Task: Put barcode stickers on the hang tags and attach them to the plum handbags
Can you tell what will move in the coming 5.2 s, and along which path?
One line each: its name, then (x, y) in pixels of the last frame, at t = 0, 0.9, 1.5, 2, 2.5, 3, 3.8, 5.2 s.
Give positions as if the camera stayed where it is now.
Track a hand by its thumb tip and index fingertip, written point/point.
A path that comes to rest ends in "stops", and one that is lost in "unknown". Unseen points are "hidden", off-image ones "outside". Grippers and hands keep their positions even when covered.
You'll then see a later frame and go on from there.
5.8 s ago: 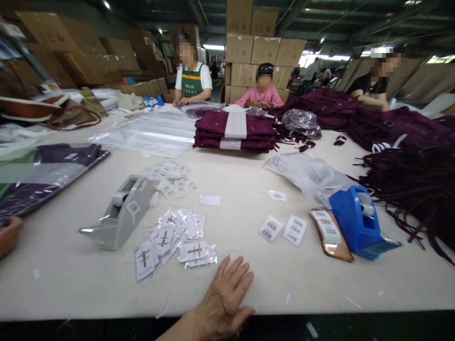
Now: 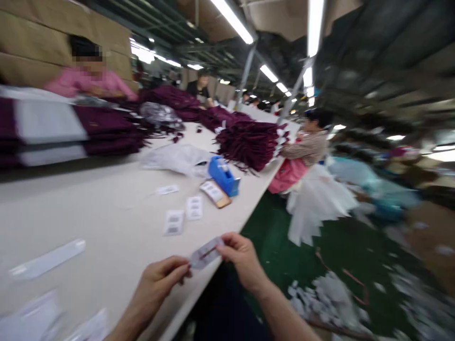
white hang tag in clear sleeve: (206, 253) (156, 280) (162, 278) stops
white sticker backing sheet: (173, 223) (173, 223) (173, 223) (173, 223) (165, 254) (180, 283) (183, 294) (207, 296)
left hand: (187, 269)/(186, 271) (123, 313)/(138, 296) (99, 336)/(135, 298) (155, 309)/(163, 290) (153, 279)/(154, 267) (179, 291)/(185, 293) (183, 294)/(180, 310) (163, 301)/(161, 270)
right hand: (212, 249)/(214, 248) (179, 262)/(172, 272) (180, 268)/(176, 276) (181, 230)/(184, 227) (166, 254)/(173, 247) (181, 290)/(170, 280) (188, 280)/(178, 293) (209, 278)/(205, 282)

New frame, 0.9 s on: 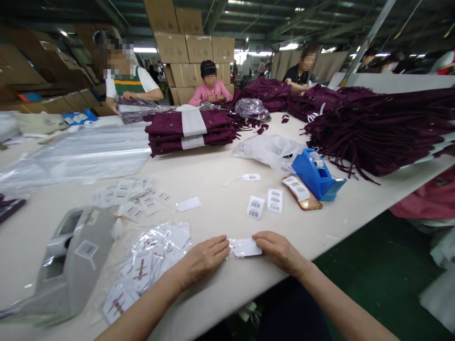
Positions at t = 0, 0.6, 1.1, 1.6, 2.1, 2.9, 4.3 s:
white sticker backing sheet: (255, 207) (255, 207) (255, 207) (251, 230) (264, 262) (265, 273) (290, 292)
left hand: (223, 256)/(230, 250) (210, 260)/(228, 251) (241, 268)/(247, 258) (245, 245)/(245, 236) (270, 270)/(274, 275) (269, 274)/(266, 286) (257, 269)/(254, 243)
right hand: (262, 243)/(255, 248) (263, 249)/(258, 253) (265, 215)/(268, 214) (257, 231)/(262, 228) (271, 271)/(262, 255) (277, 266)/(265, 270) (302, 279)/(293, 279)

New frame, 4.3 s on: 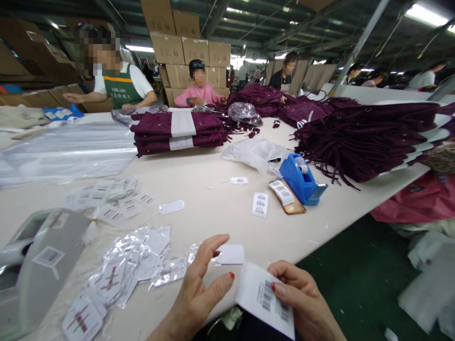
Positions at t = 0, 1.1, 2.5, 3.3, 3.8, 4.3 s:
white sticker backing sheet: (265, 298) (250, 292) (214, 218) stops
white barcode sticker: hidden hidden (279, 301) (241, 252) (245, 255) (232, 255)
left hand: (229, 276)/(230, 248) (258, 299)/(250, 314) (251, 266)/(250, 286) (231, 273)/(237, 262) (231, 287)/(234, 265) (220, 264)/(226, 270)
right hand: (274, 285)/(267, 285) (261, 300)/(251, 294) (282, 328)/(292, 275) (246, 273)/(245, 266) (249, 261)/(251, 266) (236, 252)/(243, 260)

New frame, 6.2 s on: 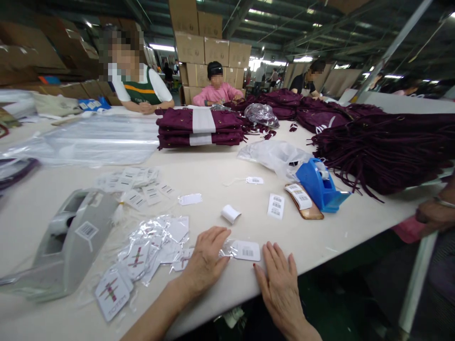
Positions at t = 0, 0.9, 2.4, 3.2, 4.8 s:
white hang tag in clear sleeve: (245, 250) (233, 246) (230, 252) (227, 256) (272, 256)
white barcode sticker: (248, 251) (234, 247) (231, 254) (228, 258) hidden
left hand: (223, 255)/(230, 236) (222, 252)/(223, 237) (220, 262)/(222, 251) (222, 269)/(223, 249) (269, 260)/(257, 265)
right hand: (257, 267)/(259, 247) (244, 256)/(244, 241) (243, 256)/(241, 243) (238, 259)/(233, 246) (273, 253)/(269, 249)

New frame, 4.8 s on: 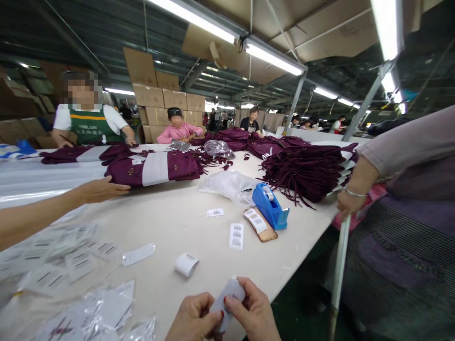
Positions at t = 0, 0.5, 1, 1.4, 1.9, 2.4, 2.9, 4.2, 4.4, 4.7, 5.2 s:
white hang tag in clear sleeve: (228, 300) (249, 288) (219, 215) stops
white sticker backing sheet: (186, 264) (186, 264) (186, 264) (196, 264) (205, 313) outside outside outside outside (219, 332) outside
white barcode sticker: hidden hidden hidden hidden (211, 287) hidden hidden (218, 317) (217, 312) (219, 317) (214, 320)
right hand: (227, 297)/(228, 292) (249, 280)/(251, 279) (224, 212)/(228, 210) (209, 265)/(211, 262) (216, 296)/(216, 276) (216, 323)/(209, 319) (222, 313)/(217, 327) (220, 330)/(219, 312) (226, 324)/(229, 300) (225, 332)/(225, 314) (222, 333)/(218, 316)

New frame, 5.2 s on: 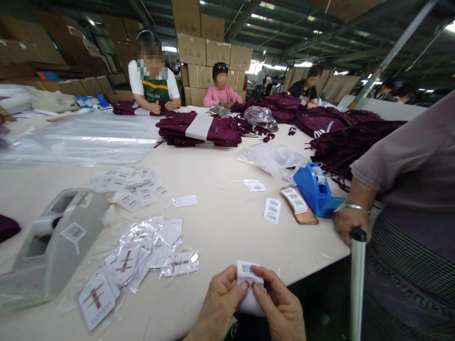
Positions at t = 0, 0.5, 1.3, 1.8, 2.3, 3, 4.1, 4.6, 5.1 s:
white sticker backing sheet: (250, 288) (248, 283) (250, 281) (250, 286) (247, 300) (250, 305) (251, 314) (270, 313) (322, 338)
white barcode sticker: (249, 272) (248, 266) (250, 270) (249, 275) hidden hidden hidden outside outside
left hand: (251, 283)/(255, 275) (251, 276)/(253, 276) (254, 287)/(253, 280) (254, 294)/(254, 284) (256, 291)/(249, 302) (250, 294)/(243, 309) (253, 306)/(247, 318) (275, 308)/(277, 300) outside/(326, 327)
right hand: (256, 284)/(252, 270) (260, 285)/(254, 269) (258, 287)/(256, 267) (258, 288)/(257, 266) (259, 298)/(247, 281) (259, 295)/(250, 295) (262, 285)/(261, 305) outside/(311, 289) outside/(332, 290)

